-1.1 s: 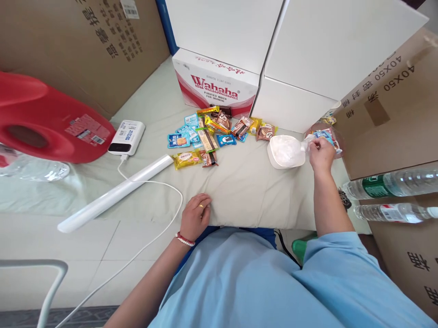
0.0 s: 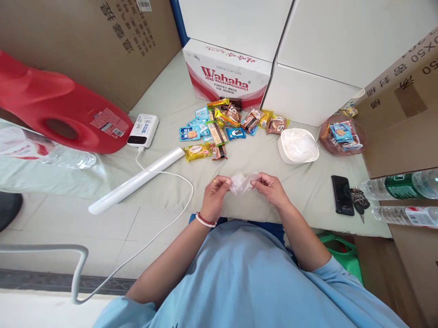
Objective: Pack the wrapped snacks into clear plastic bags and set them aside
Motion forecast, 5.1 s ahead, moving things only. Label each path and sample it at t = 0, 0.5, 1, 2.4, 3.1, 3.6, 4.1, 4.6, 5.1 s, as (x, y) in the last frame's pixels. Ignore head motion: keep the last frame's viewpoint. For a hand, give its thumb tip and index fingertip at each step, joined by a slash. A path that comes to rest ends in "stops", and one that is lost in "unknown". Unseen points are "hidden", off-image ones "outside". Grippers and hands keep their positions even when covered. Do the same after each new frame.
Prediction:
clear plastic bag: (242, 183) (216, 201) (217, 199) (230, 195) (231, 191) (225, 192) (235, 184) (245, 187) (241, 189)
left hand: (231, 181)/(229, 184) (226, 180)/(225, 181) (223, 178)/(223, 180) (220, 180)/(219, 184) (232, 188)/(229, 193) (215, 177)/(215, 180) (224, 177)/(221, 182) (223, 175)/(227, 183) (222, 170)/(219, 174)
right hand: (251, 183)/(251, 184) (253, 186)/(248, 182) (243, 184)/(242, 180) (241, 185)/(242, 187) (241, 185)/(243, 185) (255, 194)/(254, 192) (262, 174)/(252, 177) (264, 174)/(264, 178) (261, 177)/(261, 183)

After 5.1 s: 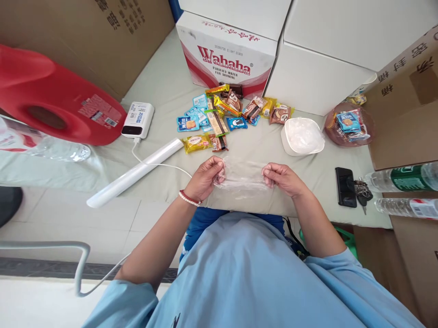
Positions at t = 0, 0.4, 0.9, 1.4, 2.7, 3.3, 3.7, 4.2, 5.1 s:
clear plastic bag: (244, 181) (246, 174) (254, 167) (246, 178) (247, 181) (243, 180) (241, 181) (238, 183) (249, 184)
green-edged cracker pack: (216, 122) (216, 122) (216, 122) (216, 122) (216, 122) (216, 122) (212, 118) (204, 99) (238, 172)
left hand: (223, 162)/(220, 166) (226, 171)/(224, 171) (219, 161)/(213, 161) (223, 203)/(226, 192) (227, 178)/(226, 162) (227, 179)/(224, 163) unknown
right hand: (265, 169)/(264, 175) (271, 163)/(269, 168) (287, 142)/(285, 141) (281, 174)/(274, 177) (261, 156)/(260, 149) (231, 130)/(237, 125) (223, 128)/(226, 118) (208, 100)/(215, 103) (248, 181)/(238, 164)

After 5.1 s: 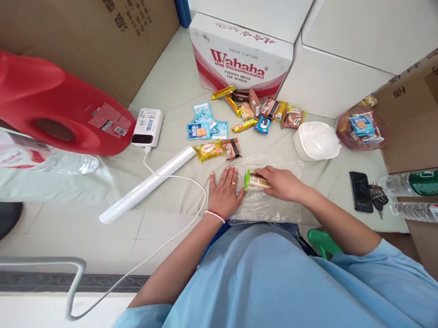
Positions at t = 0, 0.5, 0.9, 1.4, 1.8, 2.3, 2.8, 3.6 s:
clear plastic bag: (266, 192) (269, 190) (270, 188) (271, 181) (268, 179) (269, 184) (273, 185) (277, 186)
green-edged cracker pack: (257, 181) (260, 188) (268, 187) (268, 187) (268, 187) (260, 184) (266, 184) (270, 184)
left hand: (244, 188)/(238, 170) (241, 187)/(239, 170) (243, 221)/(250, 196) (239, 177)/(237, 178) (234, 171)/(233, 162) (250, 183)/(252, 180) (244, 179)/(238, 174) (271, 197)/(273, 191)
right hand: (265, 189)/(254, 171) (267, 194)/(260, 180) (281, 229)/(278, 205) (296, 185)/(293, 188) (267, 165)/(266, 149) (268, 186)/(258, 183) (264, 200)/(254, 191) (296, 189)/(295, 187)

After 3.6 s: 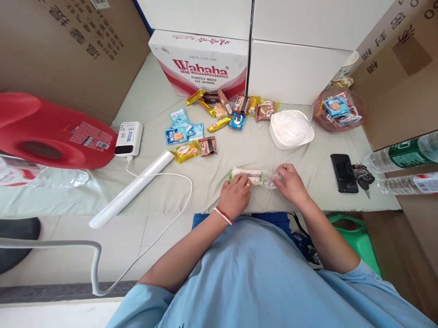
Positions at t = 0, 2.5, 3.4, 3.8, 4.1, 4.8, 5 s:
clear plastic bag: (253, 178) (347, 116) stops
green-edged cracker pack: (247, 177) (347, 116) stops
clear plastic bag: hidden hidden hidden (299, 129) (311, 119) (247, 187) (238, 189)
crumpled clear plastic bag: hidden hidden hidden hidden (310, 119) (250, 184) (265, 171)
left hand: (248, 189)/(251, 184) (231, 193)/(238, 185) (233, 195)/(238, 187) (233, 196)/(239, 189) (229, 189)/(233, 187) (250, 181)/(243, 187) (241, 181)/(237, 187)
right hand: (273, 178)/(273, 177) (349, 114)/(348, 117) (308, 120)/(307, 121) (300, 122)/(302, 124) (312, 115)/(306, 115) (253, 189)/(255, 188) (271, 172)/(274, 174)

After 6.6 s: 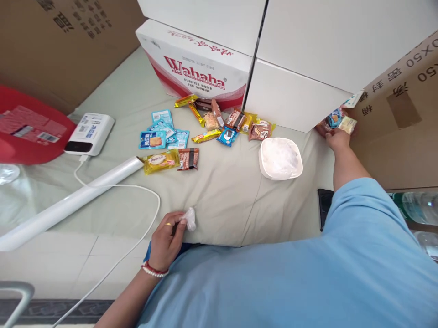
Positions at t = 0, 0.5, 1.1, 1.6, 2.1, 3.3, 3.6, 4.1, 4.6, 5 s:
clear plastic bag: (190, 219) (203, 224) (191, 229) (199, 216) (210, 236) (209, 231) (204, 211) (219, 224) (212, 221) (209, 215)
reddish bowl of snacks: (333, 124) (329, 133) stops
left hand: (185, 221)/(187, 219) (196, 224)/(200, 222) (183, 225)/(189, 226) (187, 221)/(189, 222) (194, 222)/(199, 222) (193, 221)/(186, 219) (214, 232)/(212, 230) (219, 228)/(219, 229) (211, 216)/(211, 220) (207, 212)/(207, 217)
right hand: (329, 134)/(330, 135) (220, 215)/(219, 209) (191, 225)/(201, 221) (209, 219)/(216, 214) (217, 226)/(218, 223) (221, 211)/(227, 211) (219, 212)/(227, 212) (226, 209)/(231, 211) (223, 221)/(229, 220) (201, 239)/(205, 234)

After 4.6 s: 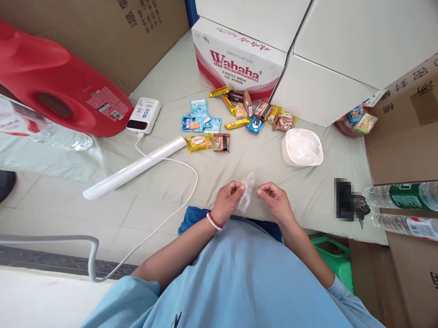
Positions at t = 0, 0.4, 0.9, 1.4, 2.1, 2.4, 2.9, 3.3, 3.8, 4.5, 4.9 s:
clear plastic bag: (246, 191) (245, 186) (244, 186) (263, 190) (267, 189) (258, 186) (259, 177) (263, 185) (264, 188) (244, 186) (241, 187)
left hand: (247, 186)/(244, 192) (244, 182)/(241, 188) (240, 180)/(238, 188) (240, 183)/(239, 188) (252, 189)/(249, 189) (249, 187)/(244, 191) (237, 183)/(233, 183) (254, 194)/(251, 196) (262, 199)/(259, 200) (217, 172)/(212, 177) (219, 172)/(215, 177)
right hand: (257, 190)/(260, 193) (241, 202)/(243, 200) (263, 189)/(259, 191) (263, 189)/(264, 192) (274, 190)/(272, 194) (284, 183)/(273, 183) (267, 191)/(267, 191) (264, 193)/(267, 197) (266, 191)/(269, 197) (274, 184)/(275, 182) (242, 189)/(244, 191)

